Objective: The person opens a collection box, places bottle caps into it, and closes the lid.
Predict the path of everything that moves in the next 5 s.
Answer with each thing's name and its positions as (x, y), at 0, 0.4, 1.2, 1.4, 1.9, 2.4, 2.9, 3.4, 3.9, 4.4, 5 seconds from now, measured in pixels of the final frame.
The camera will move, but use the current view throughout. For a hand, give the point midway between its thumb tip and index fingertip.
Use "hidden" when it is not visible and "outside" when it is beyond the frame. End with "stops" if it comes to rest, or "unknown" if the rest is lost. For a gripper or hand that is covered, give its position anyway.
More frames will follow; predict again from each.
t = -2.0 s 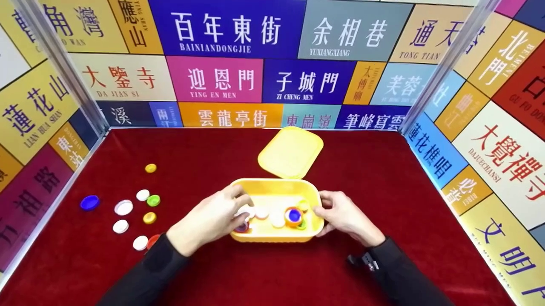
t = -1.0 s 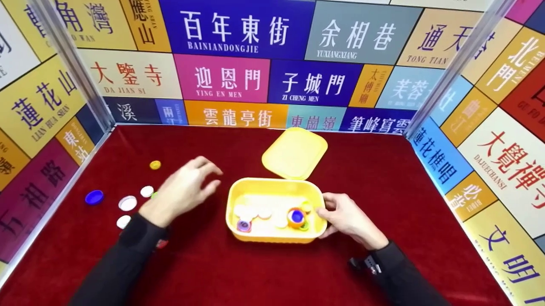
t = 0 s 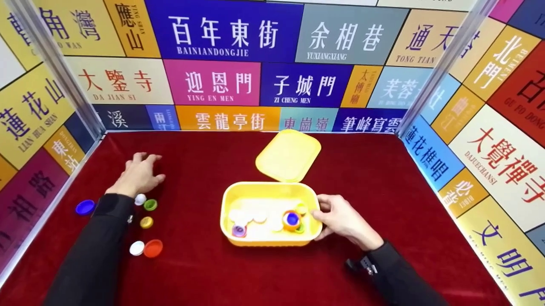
small yellow bottle cap: hidden hidden (163, 171) (174, 173) (218, 189) (245, 216) (267, 236) stops
left hand: (168, 163) (165, 168) (176, 168) (188, 170) (230, 186) (257, 213) (258, 215) (252, 208) (231, 190) (208, 179) (164, 178)

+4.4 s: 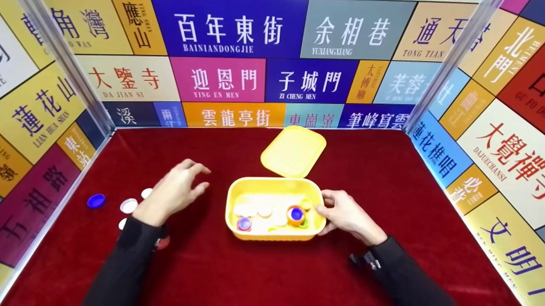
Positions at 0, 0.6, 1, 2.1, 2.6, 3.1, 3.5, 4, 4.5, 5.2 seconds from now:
small white bottle cap: (146, 193) (146, 193) (146, 193) (148, 190) (168, 183) (216, 186) (244, 209) (244, 224) stops
left hand: (213, 174) (171, 173) (162, 181) (160, 186) (182, 180) (229, 183) (254, 208) (257, 210) (253, 203) (214, 179)

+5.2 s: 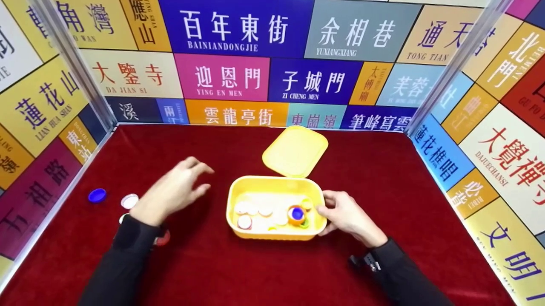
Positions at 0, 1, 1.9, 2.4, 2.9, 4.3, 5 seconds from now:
green bottle cap: hidden (160, 196) (182, 179) (232, 192) (253, 214) (258, 220) (258, 220)
left hand: (216, 176) (169, 191) (194, 174) (244, 190) (264, 212) (249, 193) (199, 179)

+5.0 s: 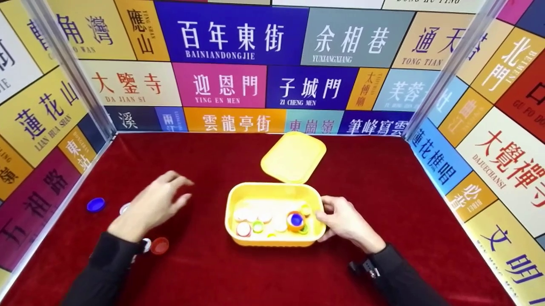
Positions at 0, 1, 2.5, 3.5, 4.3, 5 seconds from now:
large white bottle cap: (125, 208) (134, 209) (239, 206) (264, 231) stops
left hand: (197, 187) (150, 203) (251, 202) (268, 217) (264, 208) (234, 190)

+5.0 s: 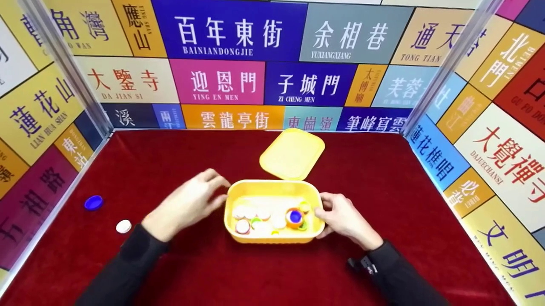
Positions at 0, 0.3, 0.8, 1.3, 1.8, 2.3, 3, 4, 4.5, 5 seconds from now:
blue bottle cap: (94, 202) (94, 202) (94, 202) (100, 201) (105, 199) (110, 198) (134, 184) (220, 192) (249, 201) (257, 202)
left hand: (233, 188) (206, 181) (160, 177) (131, 185) (120, 194) (114, 195) (146, 180) (231, 186) (257, 199) (259, 199)

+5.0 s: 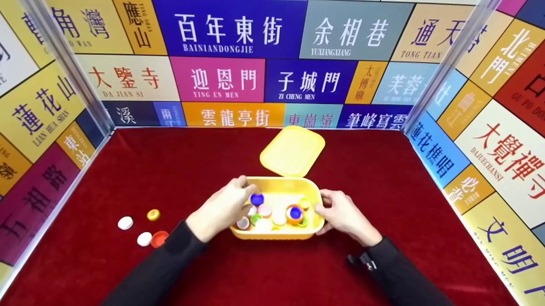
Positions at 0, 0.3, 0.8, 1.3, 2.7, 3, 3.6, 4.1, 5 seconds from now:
small yellow bottle cap: (153, 215) (153, 215) (153, 215) hidden hidden hidden (167, 197) (215, 193) hidden
left hand: (259, 196) (258, 196) (247, 192) (223, 182) (162, 209) (162, 209) (177, 194) (224, 191) (251, 212)

